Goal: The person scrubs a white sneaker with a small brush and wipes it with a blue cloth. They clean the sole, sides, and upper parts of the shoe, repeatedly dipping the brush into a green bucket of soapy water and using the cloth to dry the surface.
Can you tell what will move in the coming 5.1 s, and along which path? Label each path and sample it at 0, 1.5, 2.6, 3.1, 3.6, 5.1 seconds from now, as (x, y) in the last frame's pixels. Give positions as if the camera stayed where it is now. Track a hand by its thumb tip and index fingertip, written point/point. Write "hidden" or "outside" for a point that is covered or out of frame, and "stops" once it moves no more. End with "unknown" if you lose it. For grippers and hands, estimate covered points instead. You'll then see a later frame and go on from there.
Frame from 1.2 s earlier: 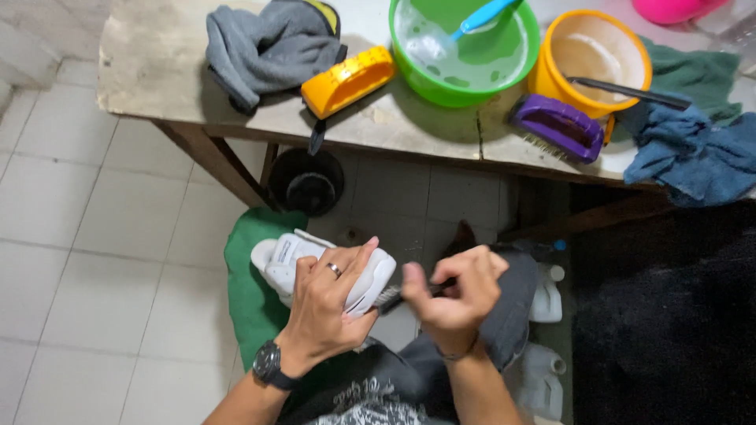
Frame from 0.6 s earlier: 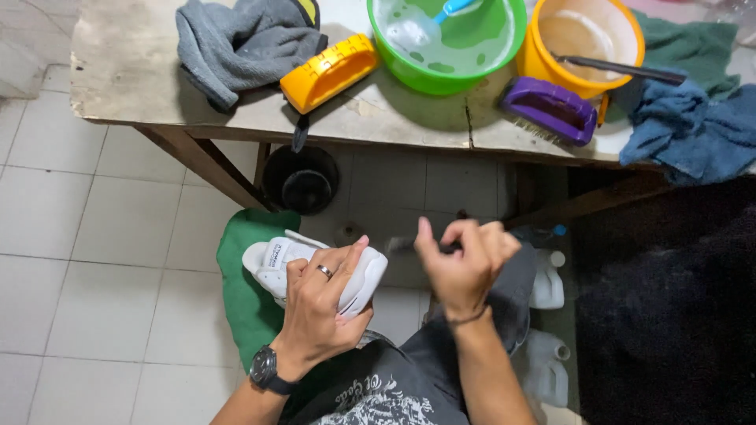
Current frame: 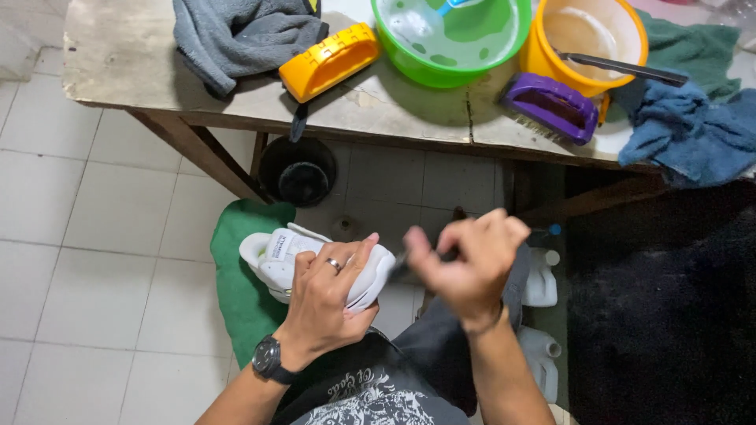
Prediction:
white sneaker: (317, 266) (320, 273) (315, 264) (319, 260) (309, 252) (301, 245)
small black brush: (432, 257) (422, 269) (442, 239) (448, 229) (436, 223) (394, 234)
left hand: (367, 301)/(375, 238) (365, 310)/(373, 252) (379, 287)/(370, 225) (385, 283)/(380, 223) (368, 275)/(358, 217) (352, 265)/(339, 205)
right hand: (412, 226)/(443, 252) (405, 244)/(431, 260) (415, 225)/(444, 253) (420, 216)/(450, 244) (411, 210)/(435, 240) (375, 212)/(402, 239)

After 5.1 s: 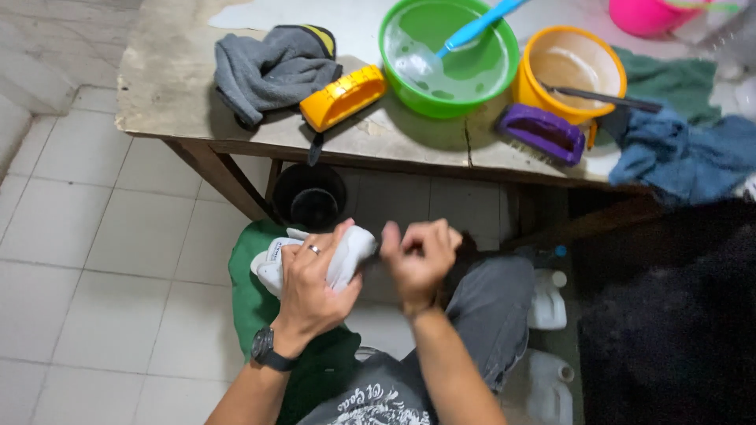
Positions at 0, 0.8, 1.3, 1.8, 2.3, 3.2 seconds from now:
white sneaker: (314, 260) (316, 269) (313, 262) (331, 260) (332, 261) (312, 275)
small black brush: (399, 251) (409, 245) (556, 171) (593, 97) stops
blue cloth: (709, 163) (709, 163) (709, 163) (736, 149) (748, 150) (371, 236)
left hand: (361, 279)/(350, 223) (360, 282)/(354, 231) (352, 279)/(342, 230) (370, 280)/(362, 226) (374, 281)/(367, 228) (356, 291)/(345, 245)
right hand: (382, 229)/(406, 255) (398, 228)/(412, 254) (561, 178)/(560, 182) (736, 154)/(740, 151) outside (392, 225)/(380, 224)

